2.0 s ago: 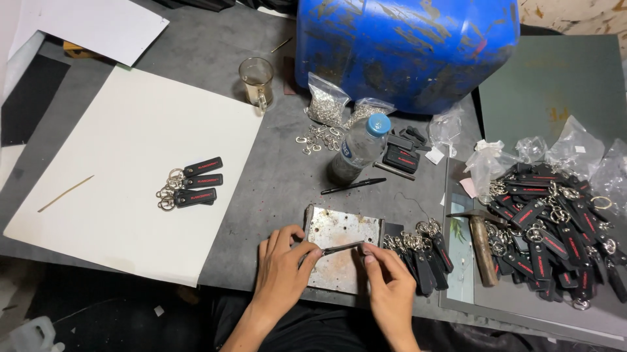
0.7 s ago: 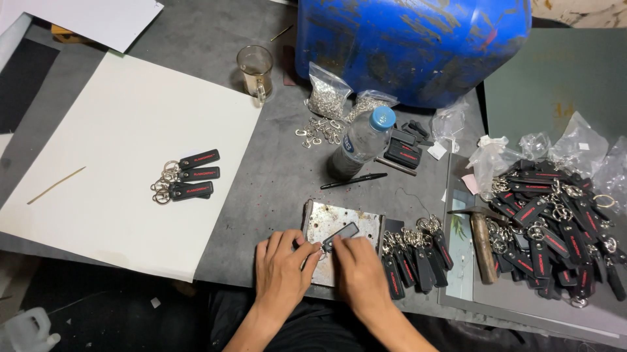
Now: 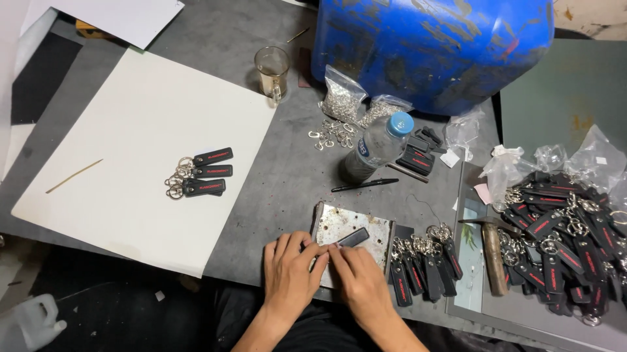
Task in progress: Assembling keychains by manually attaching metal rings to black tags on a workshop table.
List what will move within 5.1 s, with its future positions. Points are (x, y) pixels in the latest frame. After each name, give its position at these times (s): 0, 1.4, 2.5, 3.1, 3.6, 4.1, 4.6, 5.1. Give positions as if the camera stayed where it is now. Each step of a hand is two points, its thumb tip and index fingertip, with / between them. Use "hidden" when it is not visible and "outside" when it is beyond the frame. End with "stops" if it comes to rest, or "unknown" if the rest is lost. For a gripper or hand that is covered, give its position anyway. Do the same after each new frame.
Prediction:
black keychain tag with metal ring: (350, 241) (348, 243) (347, 244) (349, 240) (355, 260) (353, 251) (351, 246) (350, 245)
small folded grey cloth: hidden hidden hidden (376, 270) (386, 262) (381, 259) (369, 252) hidden
left hand: (327, 253)/(325, 251) (326, 253)/(325, 249) (327, 254)/(322, 250) (331, 254)/(330, 250) (333, 259)/(342, 243) (335, 261)/(333, 246) stops
right hand: (338, 260)/(332, 243) (336, 274)/(334, 257) (385, 253)/(377, 230) (383, 280)/(376, 264) (392, 268)/(388, 256) (389, 266)/(384, 253) (375, 260)/(371, 247) (358, 255)/(358, 245)

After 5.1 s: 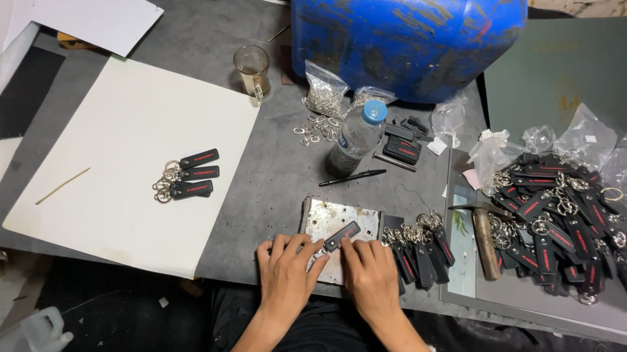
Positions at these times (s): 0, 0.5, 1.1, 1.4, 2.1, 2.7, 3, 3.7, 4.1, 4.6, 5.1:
black keychain tag with metal ring: (338, 238) (333, 240) (332, 243) (333, 242) (338, 239) (332, 243) (332, 246) (335, 243) (339, 239) (339, 241) (301, 231)
small folded grey cloth: hidden hidden (345, 231) hidden hidden hidden hidden (358, 231) (363, 230) (368, 228) (360, 250)
left hand: (326, 255)/(322, 243) (325, 255)/(321, 242) (325, 256)/(320, 243) (327, 255)/(320, 242) (325, 253)/(320, 241) (325, 255)/(321, 241) (327, 254)/(320, 241) (328, 254)/(320, 240) (326, 252)/(319, 240) (328, 254)/(320, 241) (282, 240)/(282, 236)
right hand: (347, 248)/(346, 237) (349, 241)/(341, 228) (358, 238)/(349, 221) (367, 238)/(355, 221) (335, 262)/(334, 249) (344, 244)/(340, 230) (354, 244)/(344, 233) (367, 243)/(360, 225) (339, 259)/(337, 244) (375, 241)/(374, 222) (366, 252)/(354, 241)

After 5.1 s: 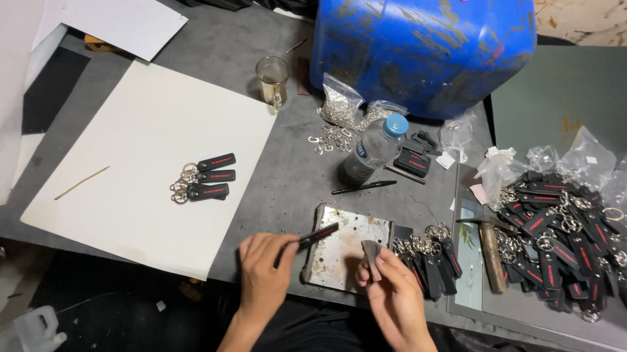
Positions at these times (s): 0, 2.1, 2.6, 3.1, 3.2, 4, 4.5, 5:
black keychain tag with metal ring: (316, 236) (207, 191) stops
black keychain tag with metal ring: (404, 269) (404, 269) (404, 269) (354, 244) (351, 237) (346, 241) stops
small folded grey cloth: (371, 257) (395, 284) (401, 285) (394, 262) (389, 261) (365, 262) (360, 250) (356, 249)
left hand: (297, 244)/(297, 240) (358, 301)/(358, 275) (360, 263)/(379, 245) (339, 250)/(338, 246) (338, 246)/(337, 241) (360, 252)/(360, 253) (356, 241)/(359, 240) (355, 236)/(353, 235)
right hand: (377, 260)/(365, 248) (403, 287)/(399, 277) (409, 290)/(401, 283) (399, 264)/(397, 250) (395, 265)/(393, 249) (376, 259)/(363, 248) (368, 252)/(363, 240) (361, 249)/(354, 234)

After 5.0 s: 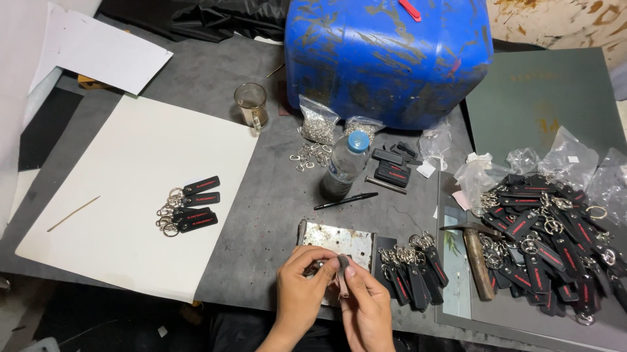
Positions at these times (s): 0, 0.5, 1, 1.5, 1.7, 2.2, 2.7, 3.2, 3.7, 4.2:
plastic water bottle with blue cap: (346, 166) (346, 166) (351, 159) (310, 225) (294, 240) (288, 243) (287, 235) (296, 229) (317, 168) (338, 162)
small folded grey cloth: (343, 271) (356, 266) (375, 258) (385, 245) (365, 241) (359, 249) (355, 247) (364, 248) (380, 262) (363, 266)
left hand: (338, 259)/(336, 258) (312, 223)/(315, 210) (369, 185)/(337, 137) (321, 247)/(322, 204) (307, 263)/(310, 220) (306, 263)/(311, 222) (304, 258)/(315, 217) (306, 250)/(317, 210) (341, 187)/(317, 147) (333, 201)/(306, 165)
right hand: (348, 271)/(342, 255) (357, 267)/(357, 251) (375, 262)/(374, 250) (388, 252)/(391, 235) (368, 249)/(370, 237) (359, 257)/(358, 242) (355, 256)/(356, 241) (367, 256)/(360, 242) (382, 267)/(378, 255) (370, 275)/(364, 263)

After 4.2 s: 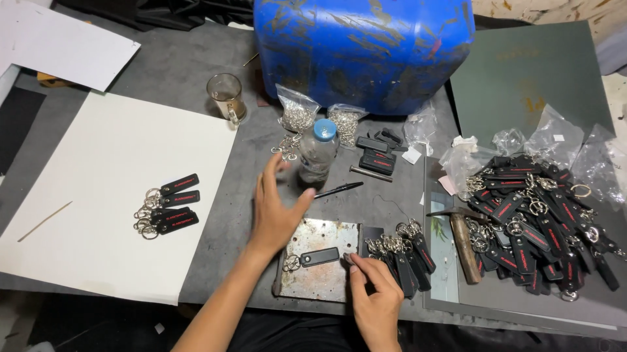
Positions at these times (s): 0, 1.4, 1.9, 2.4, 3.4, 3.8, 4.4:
black keychain tag with metal ring: (316, 257) (310, 261) (306, 265) (316, 258) (315, 258) (306, 264) (312, 260)
small folded grey cloth: (349, 258) hidden hidden hidden (333, 250) hidden hidden
left hand: (315, 195)/(285, 159) (299, 272)/(293, 261) stops
right hand: (356, 267)/(351, 255) (319, 262)/(317, 250) (315, 263)/(310, 252) (308, 273)/(307, 261) (335, 257)/(334, 247) (315, 262)/(309, 253) (312, 267)/(306, 257)

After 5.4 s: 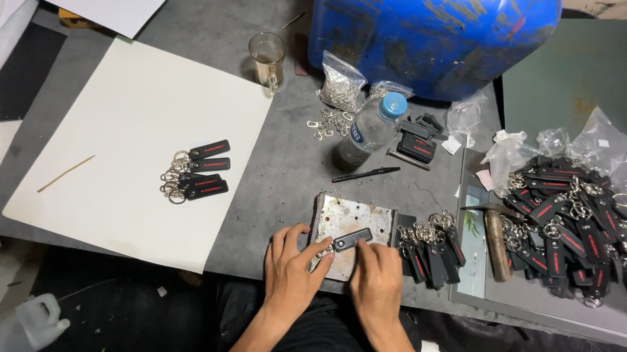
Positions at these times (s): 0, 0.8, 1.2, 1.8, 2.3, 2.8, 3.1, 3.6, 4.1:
black keychain tag with metal ring: (348, 241) (349, 240) (348, 241) (348, 240) (354, 241) (349, 227) (349, 241) stops
small folded grey cloth: hidden hidden hidden (380, 233) (401, 258) (383, 248) (362, 234) (358, 235) hidden
left hand: (329, 255)/(330, 242) (329, 256)/(331, 243) (330, 256)/(331, 243) (331, 255)/(329, 244) (342, 254)/(337, 246) (339, 240)/(330, 232) (339, 253)/(338, 240) stops
right hand: (361, 253)/(363, 240) (368, 244)/(369, 233) (373, 241)/(371, 230) (391, 239)/(384, 231) (405, 262)/(401, 247) (390, 251)/(388, 243) (371, 237)/(365, 232) (359, 242)/(361, 232) (354, 246)/(354, 236)

